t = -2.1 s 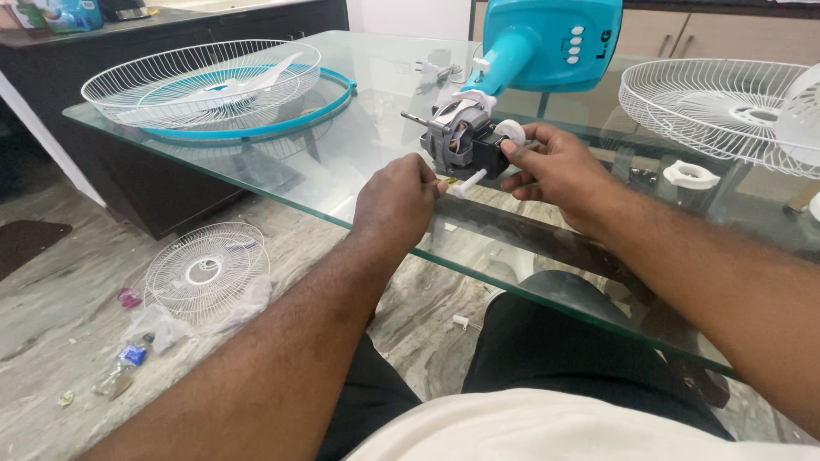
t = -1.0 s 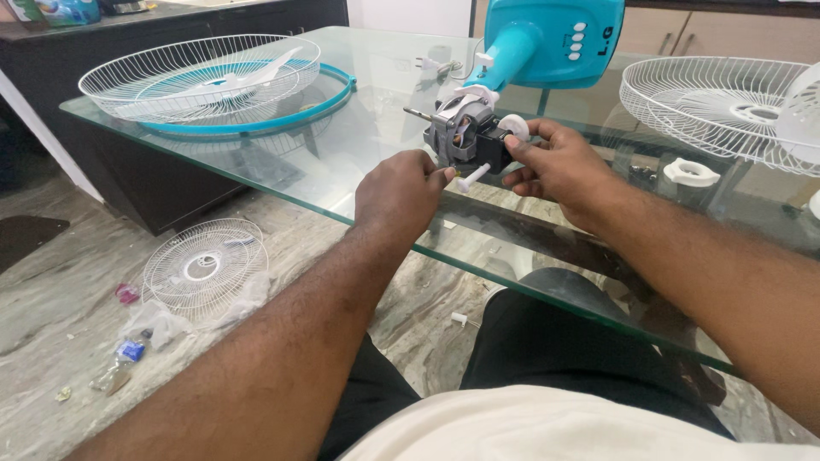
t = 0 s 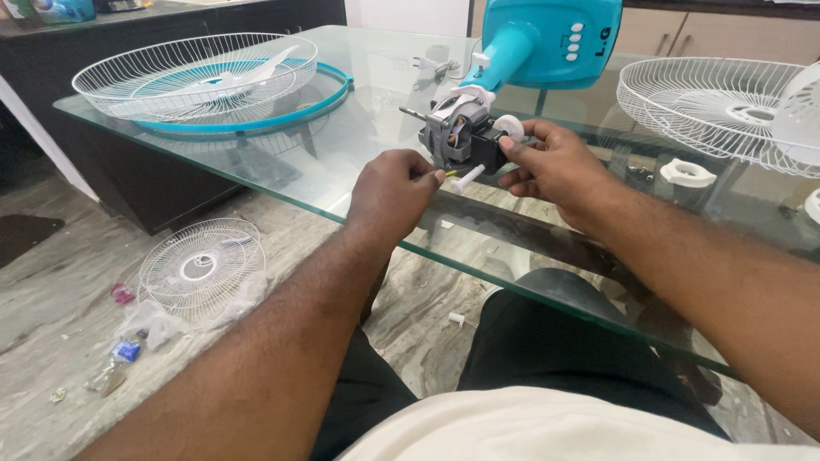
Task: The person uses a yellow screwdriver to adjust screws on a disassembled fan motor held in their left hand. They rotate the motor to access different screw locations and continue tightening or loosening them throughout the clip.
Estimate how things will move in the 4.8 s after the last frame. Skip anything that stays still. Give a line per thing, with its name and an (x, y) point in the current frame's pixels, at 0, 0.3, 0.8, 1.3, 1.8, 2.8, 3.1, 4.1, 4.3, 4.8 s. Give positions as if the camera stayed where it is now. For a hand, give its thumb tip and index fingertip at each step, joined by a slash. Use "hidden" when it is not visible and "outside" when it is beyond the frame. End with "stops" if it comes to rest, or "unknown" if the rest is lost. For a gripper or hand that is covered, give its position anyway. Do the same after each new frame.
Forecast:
left hand: (442, 175)/(430, 180) (440, 181)/(430, 185) (441, 183)/(430, 183) (441, 187)/(428, 180) (440, 190)/(429, 178) (437, 184)/(423, 176) (438, 185)/(423, 176) (434, 192)/(429, 177) stops

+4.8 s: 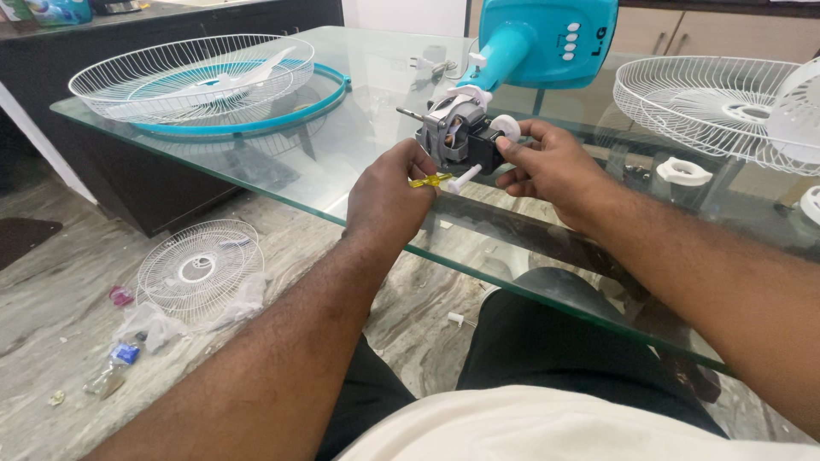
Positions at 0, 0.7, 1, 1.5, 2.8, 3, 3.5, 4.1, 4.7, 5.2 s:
yellow screwdriver: (430, 181) (431, 180) (437, 175) (438, 171) (441, 172) (443, 171) (434, 172) (431, 174) (434, 175) (445, 171)
left hand: (432, 191)/(428, 176) (434, 187)/(427, 176) (440, 179)/(425, 176) (446, 168)/(423, 182) (444, 174)/(428, 181) (442, 165)/(427, 183) (447, 177)/(434, 169) (437, 177)/(427, 165) (433, 181)/(429, 168) (446, 169)/(429, 173)

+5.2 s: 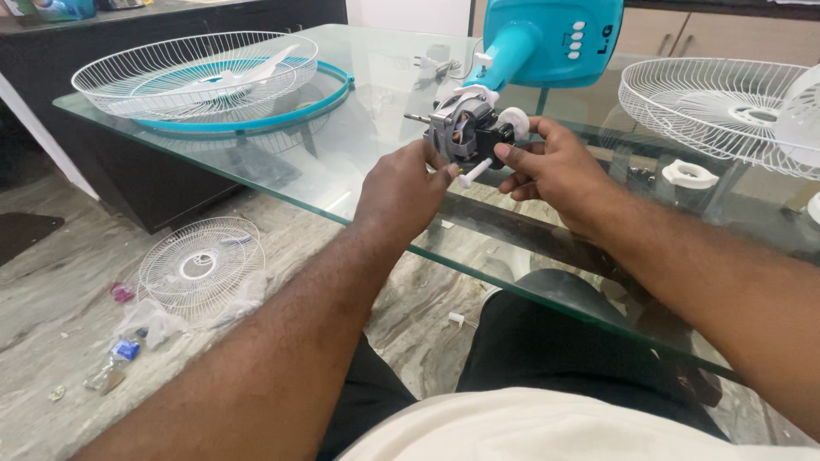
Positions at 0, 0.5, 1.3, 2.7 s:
left hand: (452, 171)/(435, 176) (450, 164)/(435, 193) (447, 176)/(433, 174) (452, 163)/(440, 182)

